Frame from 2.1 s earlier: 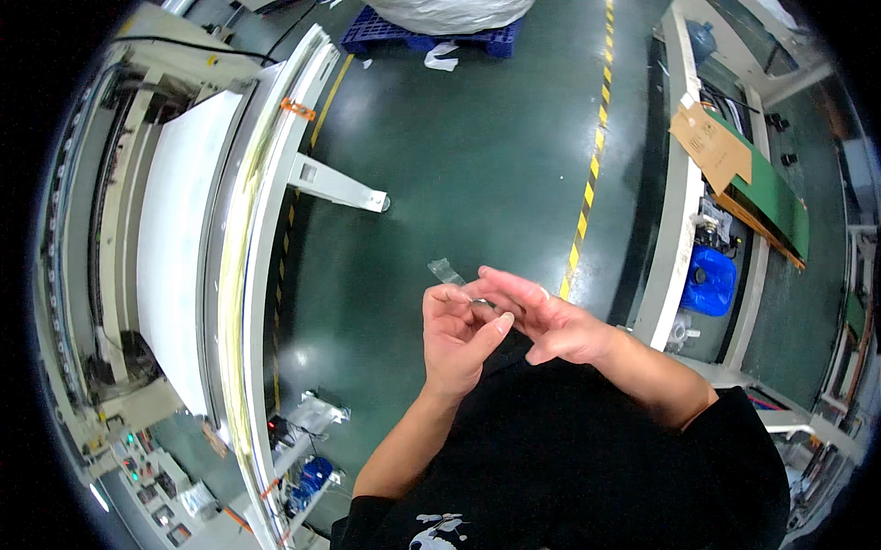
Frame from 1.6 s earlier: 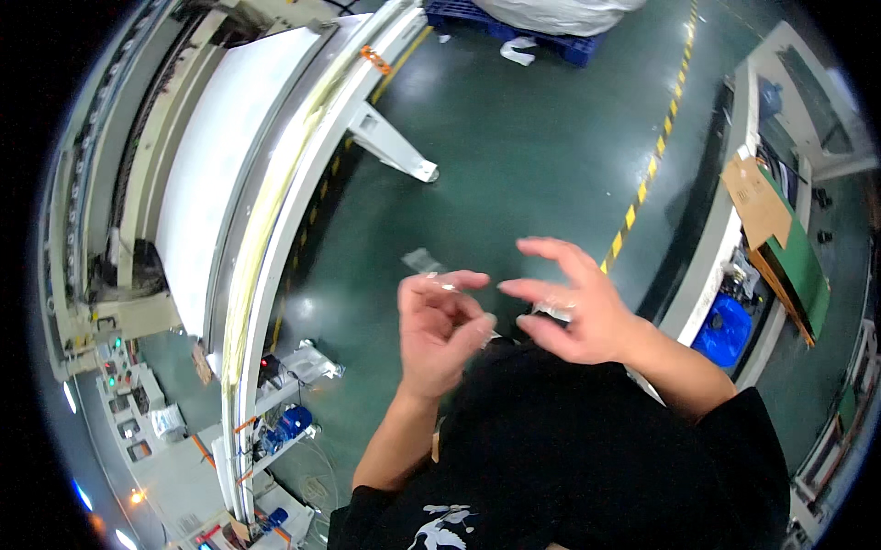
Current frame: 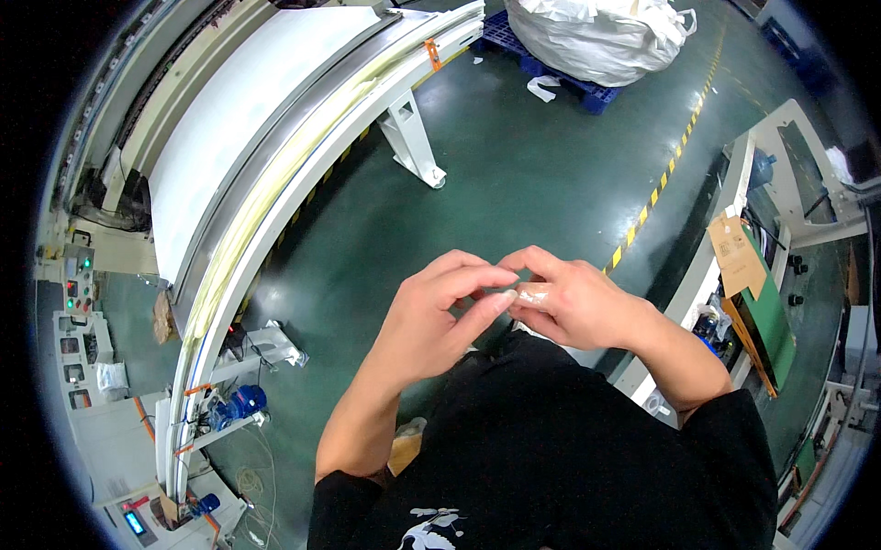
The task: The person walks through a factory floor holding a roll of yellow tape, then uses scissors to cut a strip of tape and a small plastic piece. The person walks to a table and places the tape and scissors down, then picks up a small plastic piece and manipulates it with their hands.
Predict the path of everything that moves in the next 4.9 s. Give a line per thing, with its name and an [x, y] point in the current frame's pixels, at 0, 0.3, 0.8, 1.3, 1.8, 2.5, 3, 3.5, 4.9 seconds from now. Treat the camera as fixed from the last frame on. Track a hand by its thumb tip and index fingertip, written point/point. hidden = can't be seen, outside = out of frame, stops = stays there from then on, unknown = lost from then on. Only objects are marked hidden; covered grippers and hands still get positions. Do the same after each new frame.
clear tape piece: [531, 296] [526, 312] [522, 321] [529, 319] [531, 288] [526, 294] [522, 323] [519, 319] [518, 338]
left hand: [501, 302]/[508, 280] [504, 311]/[515, 292] [513, 330]/[518, 311] [513, 325]/[508, 316] [506, 299]/[505, 286] [499, 301]/[503, 290] [491, 324]/[502, 306] [495, 319]/[497, 310] [496, 337]/[501, 327]
right hand: [521, 316]/[519, 304] [519, 320]/[518, 308] [522, 328]/[518, 313] [527, 322]/[521, 306] [514, 319]/[505, 312] [515, 343]/[516, 336] [523, 358]/[523, 352] [515, 356]/[510, 346] [518, 348]/[518, 340]

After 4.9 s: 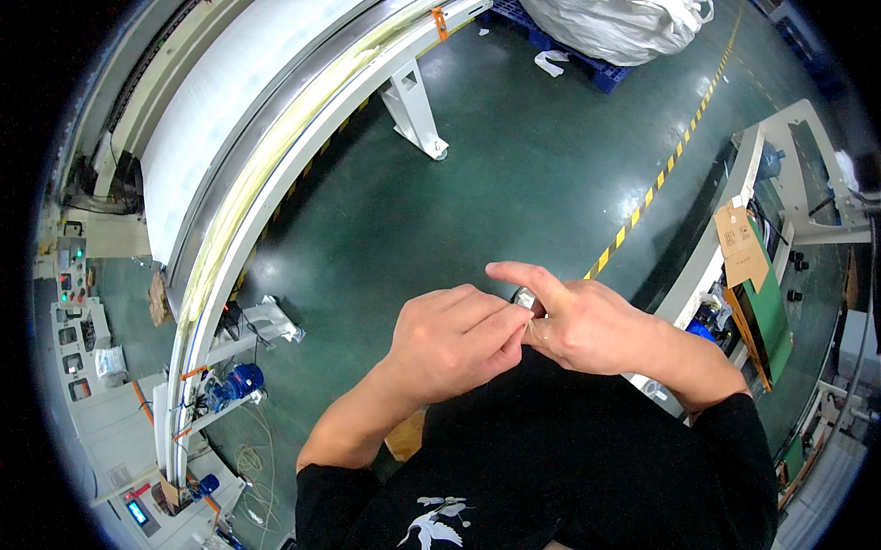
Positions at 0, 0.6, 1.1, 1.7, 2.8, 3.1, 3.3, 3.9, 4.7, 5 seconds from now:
narrow clear tape strip: [524, 298] [516, 301] [520, 296] [449, 323] [436, 223] hidden hidden hidden hidden hidden
clear tape piece: [534, 330] hidden hidden [529, 354] hidden hidden hidden hidden [528, 266] [523, 274]
left hand: [511, 329]/[518, 320] [518, 348]/[517, 334] [526, 349]/[529, 336] [489, 299]/[495, 282] [466, 282]/[479, 267] [498, 293]/[497, 248] [503, 298]/[499, 252] [460, 270]/[443, 232] [512, 281]/[508, 262] [504, 277]/[497, 271]
right hand: [533, 340]/[533, 331] [522, 335]/[521, 305] [526, 335]/[519, 310] [528, 349]/[506, 322] [610, 202]/[527, 184] [541, 283]/[538, 194] [516, 286]/[527, 208] [527, 274]/[535, 182] [528, 282]/[487, 214] [528, 278]/[478, 226]

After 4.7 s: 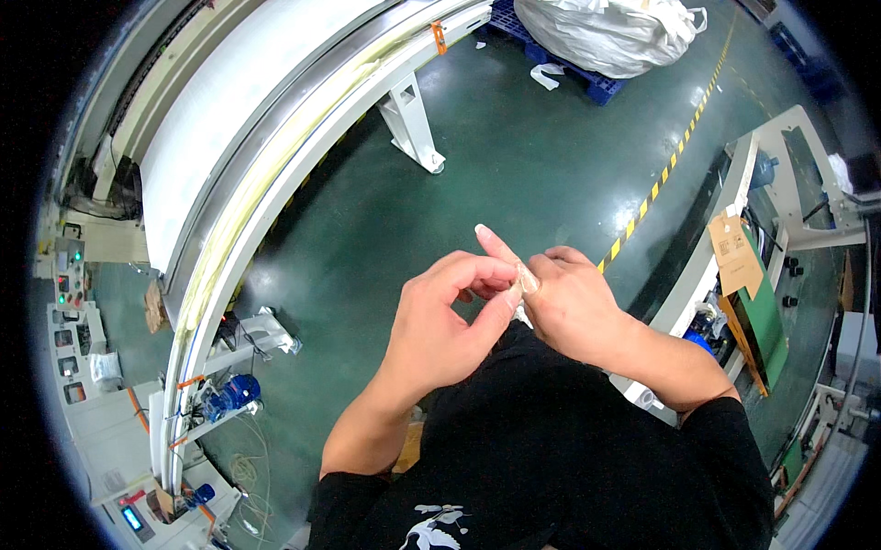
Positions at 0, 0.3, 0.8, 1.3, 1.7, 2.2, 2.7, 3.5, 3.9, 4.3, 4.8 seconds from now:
narrow clear tape strip: hidden hidden hidden hidden hidden [515, 309] [501, 311] [476, 314] [368, 296] [368, 418] [513, 479]
clear tape piece: [527, 279] [522, 287] [513, 298] [516, 296] [507, 303] [505, 333] [501, 351] [502, 360] [470, 343] [432, 320] [417, 343]
left hand: [512, 294]/[508, 276] [503, 290]/[497, 284] [503, 322]/[493, 320] [502, 308]/[494, 298] [499, 315]/[491, 312] [498, 318]/[499, 299] [504, 340]/[505, 328] [446, 337]/[438, 338] [346, 311]/[337, 297] [375, 419]/[362, 428] [517, 479]/[514, 497]
right hand: [527, 294]/[487, 229] [527, 291]/[479, 240] [529, 315]/[477, 253] [526, 297]/[469, 255] [527, 316]/[485, 289] [525, 325]/[491, 317] [520, 333]/[508, 329] [507, 358]/[436, 276] [477, 342]/[421, 256] [417, 326]/[367, 280] [412, 349]/[357, 351]

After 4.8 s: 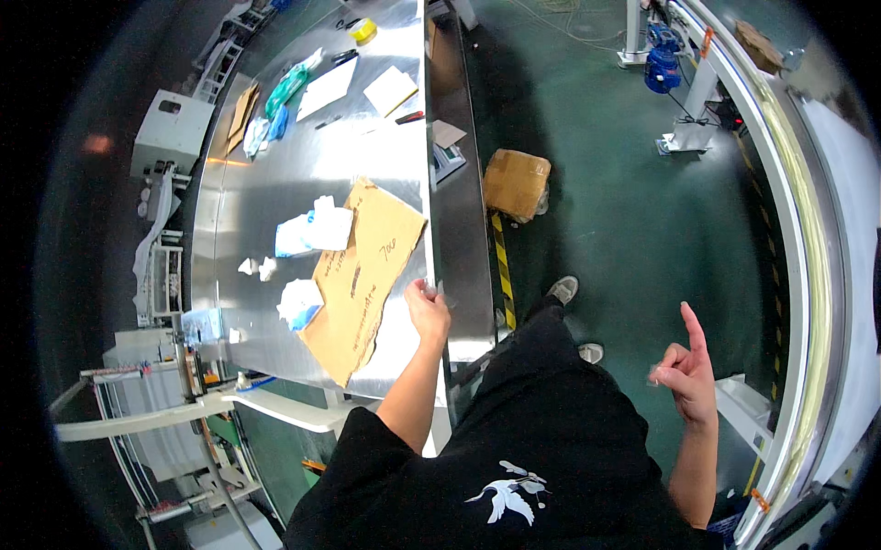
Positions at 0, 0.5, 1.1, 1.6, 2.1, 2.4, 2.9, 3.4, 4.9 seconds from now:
clear tape piece: [652, 377] [642, 336] [673, 344] [692, 302] [718, 308] [708, 302] [703, 307] [699, 314] [710, 322]
left hand: [437, 296]/[421, 281] [481, 269]/[465, 256] [663, 343]/[665, 334] [672, 315]/[685, 282] [684, 331]/[717, 282] [685, 321]/[715, 279] [684, 324]/[711, 283] [679, 329]/[707, 287] [692, 320]/[697, 310]
right hand: [656, 376]/[682, 308] [651, 341]/[678, 285] [692, 356]/[725, 311] [676, 369]/[695, 311] [645, 379]/[644, 314] [640, 374]/[641, 314] [637, 366]/[637, 318] [650, 344]/[634, 338] [760, 331]/[714, 267]

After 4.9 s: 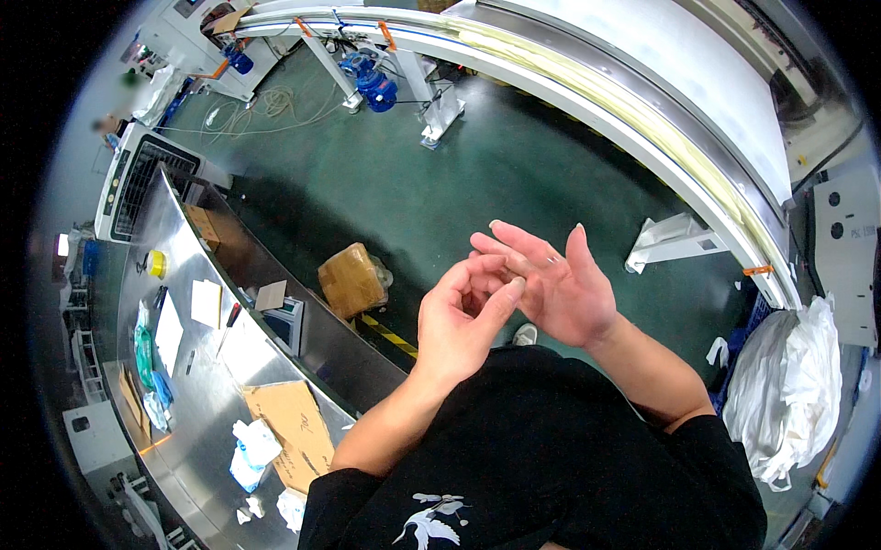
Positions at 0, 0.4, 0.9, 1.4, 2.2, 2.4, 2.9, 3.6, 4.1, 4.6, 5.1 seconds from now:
clear tape piece: [530, 265] [539, 262] [538, 258] [536, 271] [537, 289] [535, 299] [521, 308] [508, 299] [510, 275] [503, 286] [512, 292]
left hand: [512, 281]/[512, 268] [514, 282]/[518, 284] [515, 277]/[517, 285] [518, 265]/[517, 254] [496, 328]/[523, 299] [476, 319]/[512, 293] [521, 296]/[518, 295] [488, 293]/[495, 291] [495, 272]/[498, 271] [494, 279]/[490, 281] [505, 283]/[504, 285]
right hand: [579, 222]/[492, 224] [575, 226]/[492, 221] [565, 227]/[501, 213] [549, 252]/[479, 244] [498, 340]/[469, 298] [512, 329]/[475, 297] [504, 339]/[479, 308] [495, 326]/[491, 296] [489, 344]/[467, 322] [490, 349]/[477, 337] [491, 358]/[504, 353]

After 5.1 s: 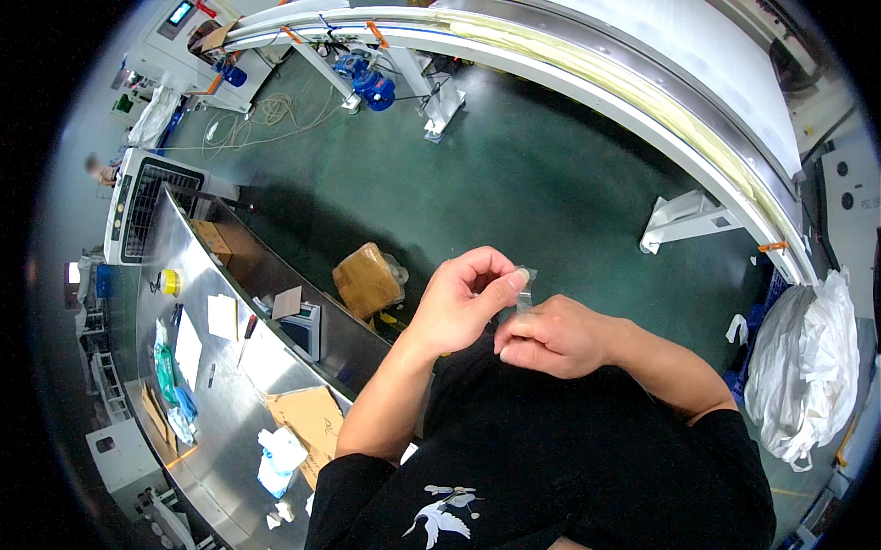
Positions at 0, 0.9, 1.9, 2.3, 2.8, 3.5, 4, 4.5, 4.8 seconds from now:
clear tape piece: [524, 289] [531, 287] [528, 306] [514, 317] [458, 332] [326, 310] [275, 298] [234, 197] hidden
left hand: [516, 280]/[516, 282] [521, 296]/[523, 286] [518, 328]/[513, 306] [475, 297]/[462, 269] [401, 359]/[397, 359] [300, 342]/[305, 342] [300, 359]/[305, 358] [247, 238]/[250, 239] [216, 219]/[219, 221]
right hand: [507, 358]/[519, 351] [509, 356]/[530, 344] [523, 338]/[524, 329] [513, 356]/[489, 340] [474, 370]/[437, 364] [346, 340]/[318, 333] [285, 312]/[266, 310] [238, 194]/[224, 212] [229, 166]/[212, 180]

